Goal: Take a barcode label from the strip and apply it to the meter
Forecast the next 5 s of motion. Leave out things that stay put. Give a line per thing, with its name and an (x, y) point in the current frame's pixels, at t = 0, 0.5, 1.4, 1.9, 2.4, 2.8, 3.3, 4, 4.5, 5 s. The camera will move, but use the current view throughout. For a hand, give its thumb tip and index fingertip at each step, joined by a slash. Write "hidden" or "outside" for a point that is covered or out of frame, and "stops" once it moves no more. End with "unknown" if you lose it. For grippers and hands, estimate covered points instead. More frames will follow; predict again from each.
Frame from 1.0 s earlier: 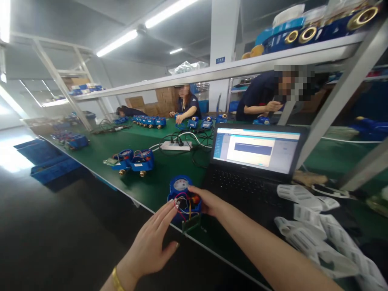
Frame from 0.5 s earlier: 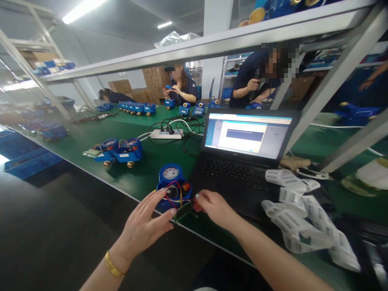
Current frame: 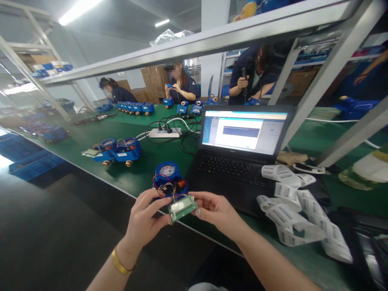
green circuit board: (182, 208) (176, 189) hidden hidden (199, 207) (199, 207) (199, 207) hidden hidden hidden
white barcode label strip: (294, 206) (294, 206) (294, 206) (294, 206) (294, 206) (302, 206) (298, 210) (295, 192) (321, 180) (323, 179)
left hand: (171, 215)/(170, 200) (162, 188)/(161, 203) unknown
right hand: (194, 210)/(188, 197) (192, 200)/(185, 198) (205, 216)/(195, 208) (334, 226)/(318, 221) (338, 226)/(314, 204) (340, 214)/(319, 203) (370, 221)/(349, 206) (331, 160)/(317, 152) (376, 152)/(349, 143) outside/(380, 154)

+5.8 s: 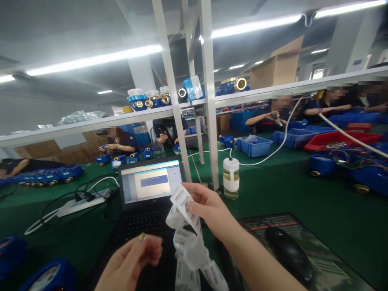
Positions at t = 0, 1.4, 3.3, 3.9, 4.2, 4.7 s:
white barcode label strip: (186, 218) (167, 201) (171, 238) (157, 238) (150, 230) (142, 227)
right hand: (185, 208)/(179, 189) (215, 187)/(212, 179) (196, 207)/(195, 204) (178, 286)/(170, 290) (191, 279)/(183, 286) (194, 268)/(193, 266)

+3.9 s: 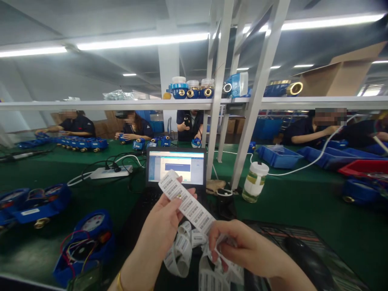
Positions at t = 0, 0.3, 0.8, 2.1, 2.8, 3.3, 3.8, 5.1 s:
white barcode label strip: (193, 212) (185, 204) (177, 200) (182, 194) (183, 198) (190, 200) (214, 214) (206, 229)
left hand: (182, 197)/(177, 182) (161, 183)/(156, 168) (144, 176)/(135, 160) (126, 189)/(119, 179) (119, 197)/(115, 191) (119, 200)/(118, 192) unknown
right hand: (222, 251)/(214, 252) (227, 250)/(220, 254) (226, 243)/(223, 243) (240, 197)/(238, 194) (247, 195)/(245, 193) (246, 195)/(245, 194) (249, 174)/(246, 175) (215, 250)/(209, 238)

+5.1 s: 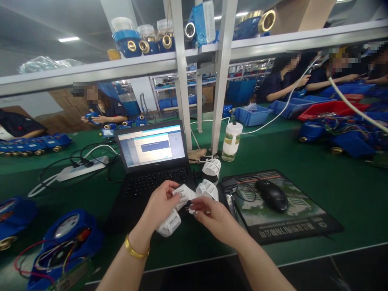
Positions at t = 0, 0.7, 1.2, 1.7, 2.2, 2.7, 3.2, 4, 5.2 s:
white barcode label strip: (188, 198) (184, 196) (178, 187) (183, 186) (190, 201) (204, 193) (200, 192) (192, 198) (213, 197)
left hand: (178, 195)/(179, 189) (173, 209)/(173, 203) (170, 196)/(171, 192) (174, 198)/(178, 190) (186, 194)/(191, 203) (197, 227)/(202, 219) (172, 192)/(176, 198) (168, 187)/(173, 188) (199, 206)/(198, 197)
right hand: (197, 213)/(192, 205) (190, 208)/(183, 200) (193, 185)/(184, 174) (206, 182)/(194, 164) (204, 203)/(194, 172) (208, 185)/(212, 175) (222, 189)/(223, 173) (199, 224)/(199, 213) (226, 191)/(210, 191)

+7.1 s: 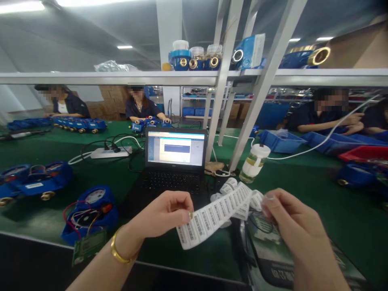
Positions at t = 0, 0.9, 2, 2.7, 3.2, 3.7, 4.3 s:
white barcode label strip: (217, 213) (210, 201) (199, 191) (187, 190) (185, 192) (170, 188) (176, 188)
left hand: (195, 216)/(190, 222) (187, 193)/(185, 190) (149, 175)/(148, 168) (133, 171)/(131, 165) (142, 170)/(138, 162) (158, 177)/(154, 159) (174, 184)/(173, 166)
right hand: (260, 196)/(263, 213) (233, 205)/(236, 214) (234, 204)/(235, 211) unknown

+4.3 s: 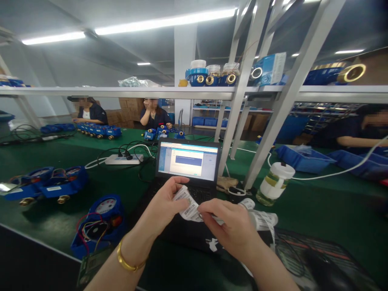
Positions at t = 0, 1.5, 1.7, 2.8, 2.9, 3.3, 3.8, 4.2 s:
blue water meter: (99, 226) (99, 226) (99, 226) (99, 226) (99, 226) (111, 224) (118, 224) (118, 224)
green circuit board: (92, 265) (92, 265) (92, 265) (114, 208) (116, 207) (120, 201) stops
white barcode label strip: (190, 206) (244, 225) stops
single barcode label: hidden (220, 167) (192, 216) (122, 243) (119, 240) (119, 235) stops
left hand: (190, 203)/(188, 182) (93, 265)/(95, 252) (47, 276)/(60, 254) (102, 214)/(108, 220) (105, 212)/(108, 219) (109, 209)/(111, 216) stops
right hand: (206, 211)/(198, 214) (226, 182)/(224, 171) (193, 220)/(199, 214) (129, 239)/(130, 243) (126, 236)/(126, 239) (128, 231)/(125, 234) (129, 226)/(127, 229) (129, 226)/(127, 228)

